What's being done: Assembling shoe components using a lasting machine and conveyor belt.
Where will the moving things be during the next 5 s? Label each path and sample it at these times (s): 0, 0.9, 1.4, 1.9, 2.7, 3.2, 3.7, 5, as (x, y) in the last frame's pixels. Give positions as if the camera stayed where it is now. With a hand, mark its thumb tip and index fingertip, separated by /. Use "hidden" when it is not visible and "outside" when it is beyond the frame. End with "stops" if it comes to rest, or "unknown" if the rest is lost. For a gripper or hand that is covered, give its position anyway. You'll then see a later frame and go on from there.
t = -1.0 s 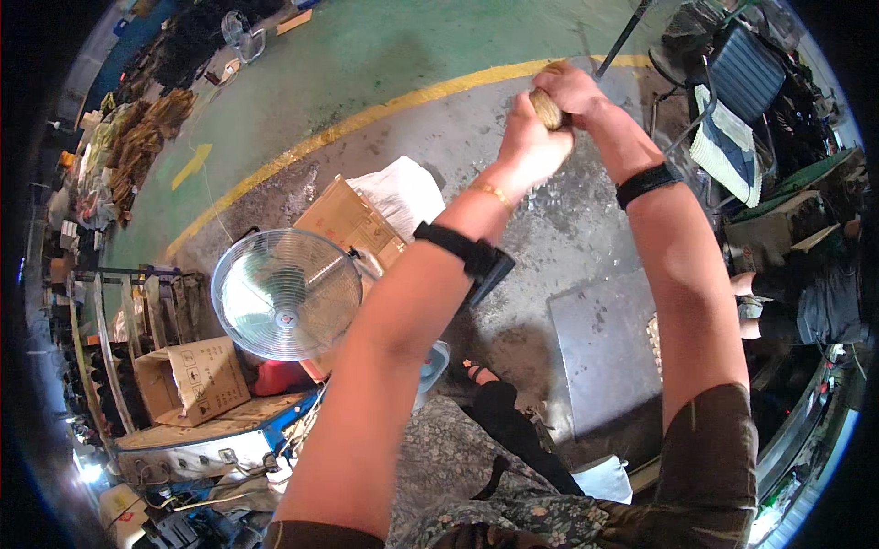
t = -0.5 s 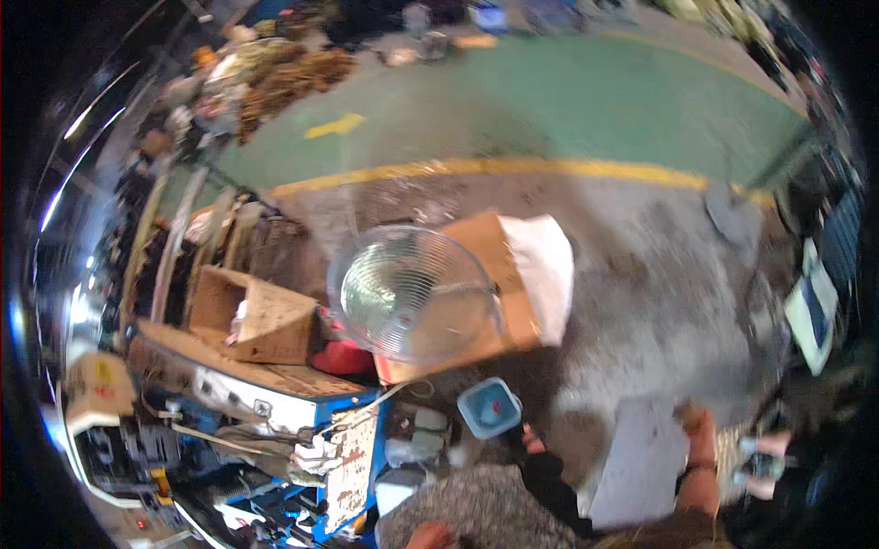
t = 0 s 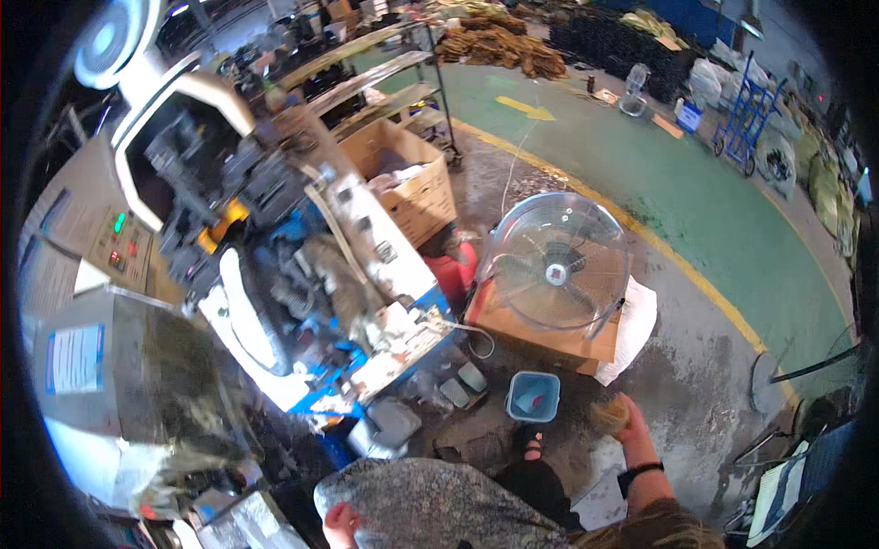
yellow-brown cloth rag: (608, 414) (551, 417) (506, 487) (656, 287) (594, 470) (534, 540) (590, 374) outside
left hand: (348, 510)/(348, 503) outside (327, 545)/(314, 525) (650, 357)/(639, 357) outside/(426, 529) outside/(551, 534) (597, 413)/(594, 400) (354, 546)/(359, 526)
right hand: (623, 392)/(611, 396) (558, 383)/(540, 386) (501, 448)/(492, 441) (626, 262)/(621, 239) (619, 436)/(608, 435) (570, 536)/(542, 514) (576, 336)/(572, 330) outside/(400, 535)

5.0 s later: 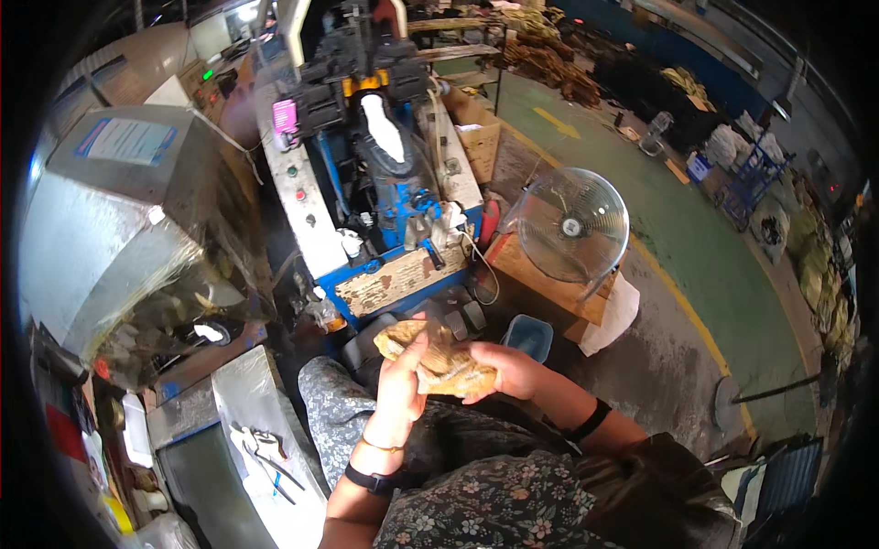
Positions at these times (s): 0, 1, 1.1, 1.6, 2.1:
yellow-brown cloth rag: (437, 362) (405, 407) (415, 402) (364, 390) (354, 396)
left hand: (420, 338)/(426, 321) (366, 421)/(403, 381) (381, 421)/(401, 383) (352, 408)/(345, 371) (295, 445)/(279, 428)
right hand: (472, 361)/(454, 351) (413, 367)/(409, 347) (434, 359)/(430, 339) (418, 355)/(402, 322) (396, 354)/(389, 325)

